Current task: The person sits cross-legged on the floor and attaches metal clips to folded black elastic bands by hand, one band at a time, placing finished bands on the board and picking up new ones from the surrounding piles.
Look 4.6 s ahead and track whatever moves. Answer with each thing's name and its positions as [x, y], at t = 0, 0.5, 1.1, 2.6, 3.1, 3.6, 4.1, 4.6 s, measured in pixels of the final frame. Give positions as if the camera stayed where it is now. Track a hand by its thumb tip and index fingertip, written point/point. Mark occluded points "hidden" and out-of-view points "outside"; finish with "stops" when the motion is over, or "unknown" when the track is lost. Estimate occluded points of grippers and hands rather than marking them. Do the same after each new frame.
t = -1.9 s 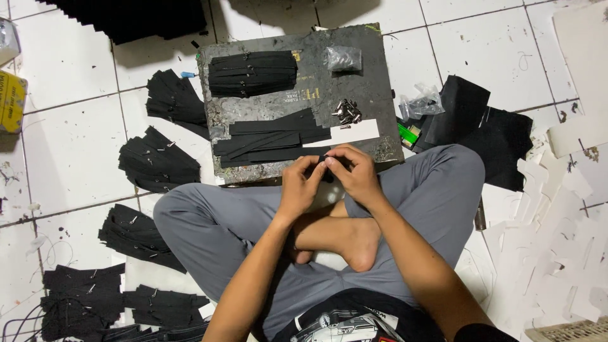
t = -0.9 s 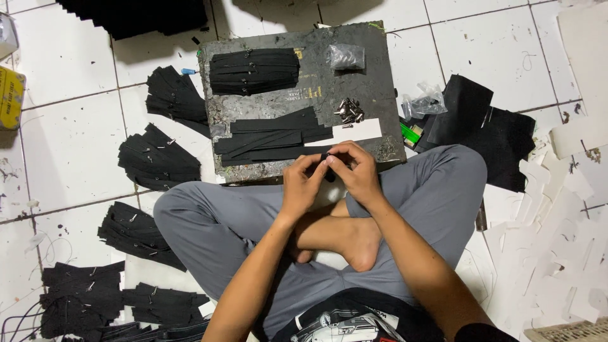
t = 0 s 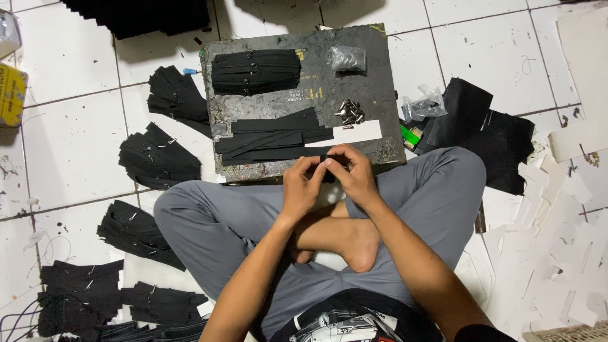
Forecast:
left hand: [324, 166]/[324, 166] [322, 163]/[323, 165] [317, 161]/[318, 159] [306, 154]/[309, 154] [314, 158]/[313, 159] [309, 155]/[310, 160] [318, 161]/[314, 168] [307, 158]/[309, 165]

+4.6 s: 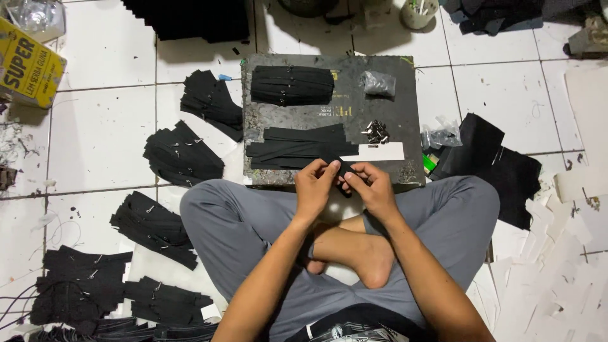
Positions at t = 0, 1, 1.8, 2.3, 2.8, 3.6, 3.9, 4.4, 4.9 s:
black fabric band: [341, 171] [309, 132] hidden hidden hidden hidden hidden hidden hidden
black fabric band: hidden hidden hidden [300, 156] [300, 156] [310, 160] [309, 160] [349, 169] [330, 173]
left hand: [334, 165]/[336, 172] [280, 130]/[277, 137] [280, 131]/[279, 125] [315, 156]/[309, 147] [316, 149]/[320, 147] [327, 157]/[324, 146] [285, 133]/[291, 129] [359, 183]/[363, 178] [328, 162]/[323, 153]
right hand: [347, 175]/[345, 174] [347, 129]/[350, 120] [366, 167]/[363, 163] [368, 154]/[366, 152] [369, 154]/[366, 152] [343, 171]/[345, 159] [346, 169]/[346, 164] [373, 177]/[376, 171] [331, 213]/[335, 205]

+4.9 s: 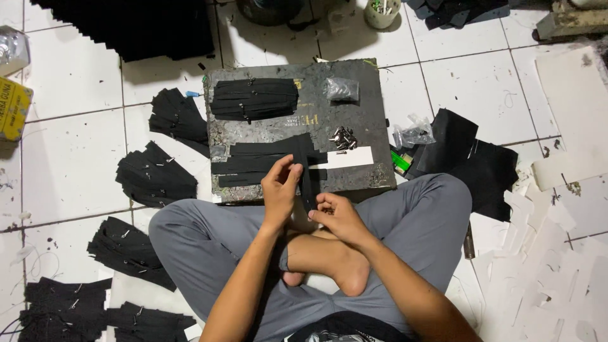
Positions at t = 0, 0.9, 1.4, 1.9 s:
black fabric band: [305, 176] [329, 181] [328, 182] [321, 180]
left hand: [300, 166]/[295, 157] [328, 182]/[328, 182] [326, 175]/[326, 178] [318, 176]/[321, 178]
right hand: [309, 217]/[313, 207] [336, 177]/[335, 172] [333, 182]/[330, 177] [326, 176]/[325, 174]

